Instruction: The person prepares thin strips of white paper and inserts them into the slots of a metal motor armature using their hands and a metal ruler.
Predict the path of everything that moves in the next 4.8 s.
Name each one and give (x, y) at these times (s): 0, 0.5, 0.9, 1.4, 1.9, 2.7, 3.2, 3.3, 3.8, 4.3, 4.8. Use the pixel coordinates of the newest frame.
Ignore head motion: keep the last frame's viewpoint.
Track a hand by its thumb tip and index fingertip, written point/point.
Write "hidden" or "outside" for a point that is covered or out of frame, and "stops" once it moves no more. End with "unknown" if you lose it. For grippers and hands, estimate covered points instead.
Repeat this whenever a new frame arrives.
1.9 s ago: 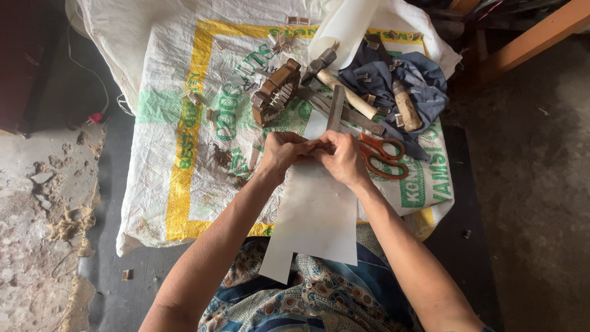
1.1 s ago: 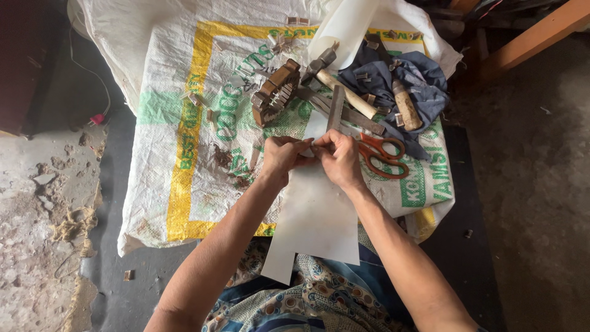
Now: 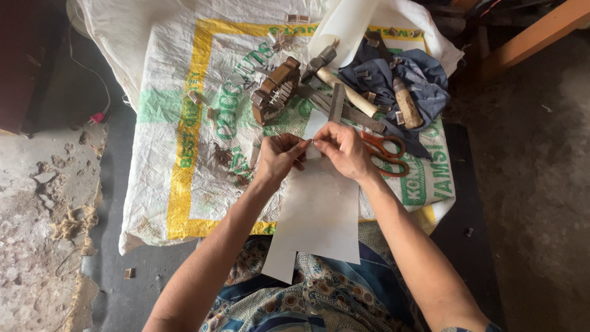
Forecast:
small white paper strip: (313, 150) (312, 155) (311, 153) (314, 156) (313, 160) (317, 163) (321, 161) (320, 159) (315, 166) stops
left hand: (306, 142)/(305, 147) (308, 149)/(307, 153) (306, 148)/(306, 152) (310, 151)/(310, 155) (312, 159)/(308, 159) (316, 160)/(307, 163) (320, 162)/(316, 159) (317, 165)/(314, 161) (310, 163)/(310, 159) (311, 162)/(312, 159) (317, 154)/(310, 156)
right hand: (317, 144)/(317, 143) (318, 145)/(313, 145) (316, 144)/(313, 146) (318, 149)/(316, 149) (320, 153)/(315, 153) (318, 155)/(319, 157) (322, 147)/(327, 151) (320, 145)/(325, 150) (320, 164)/(319, 165) (316, 169)/(318, 169) (314, 160)/(320, 165)

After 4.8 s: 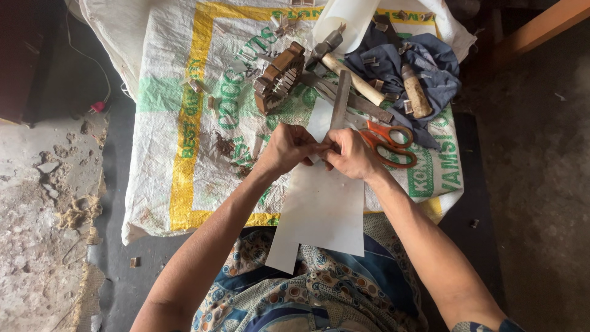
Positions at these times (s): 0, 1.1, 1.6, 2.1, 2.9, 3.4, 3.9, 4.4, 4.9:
small white paper strip: (316, 155) (317, 142) (312, 141) (316, 141) (315, 135) stops
metal ruler: (340, 101) (340, 101) (332, 105) (369, 89) (344, 103) (331, 99) (331, 99) (333, 96) (339, 92)
left hand: (321, 146)/(313, 148) (316, 134)/(311, 140) (307, 130)/(301, 118) (318, 149)/(312, 146) (296, 153)/(316, 130) (310, 157)/(311, 142) (319, 156)/(311, 145) stops
right hand: (317, 151)/(323, 156) (324, 148)/(321, 147) (323, 122)/(339, 121) (341, 107)/(346, 107) (319, 127)/(328, 122) (316, 127)/(329, 125) (315, 126)/(323, 119) (316, 122)/(324, 117) (321, 114)/(330, 111)

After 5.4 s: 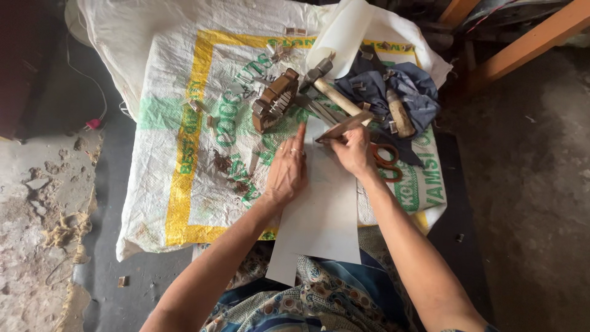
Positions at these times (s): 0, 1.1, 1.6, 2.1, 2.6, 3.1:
metal ruler: (345, 126) (335, 145) (330, 155) (333, 146) (327, 156) (340, 112)
left hand: (302, 158)/(299, 121) (304, 152)/(302, 115) (297, 155)/(298, 122) (299, 155)/(296, 121) (298, 156)/(297, 119) (290, 159)/(306, 129)
right hand: (328, 137)/(325, 134) (330, 144)/(320, 139) (329, 148)/(322, 145) (327, 146)/(323, 143) (326, 148)/(319, 149) (315, 131)/(318, 131)

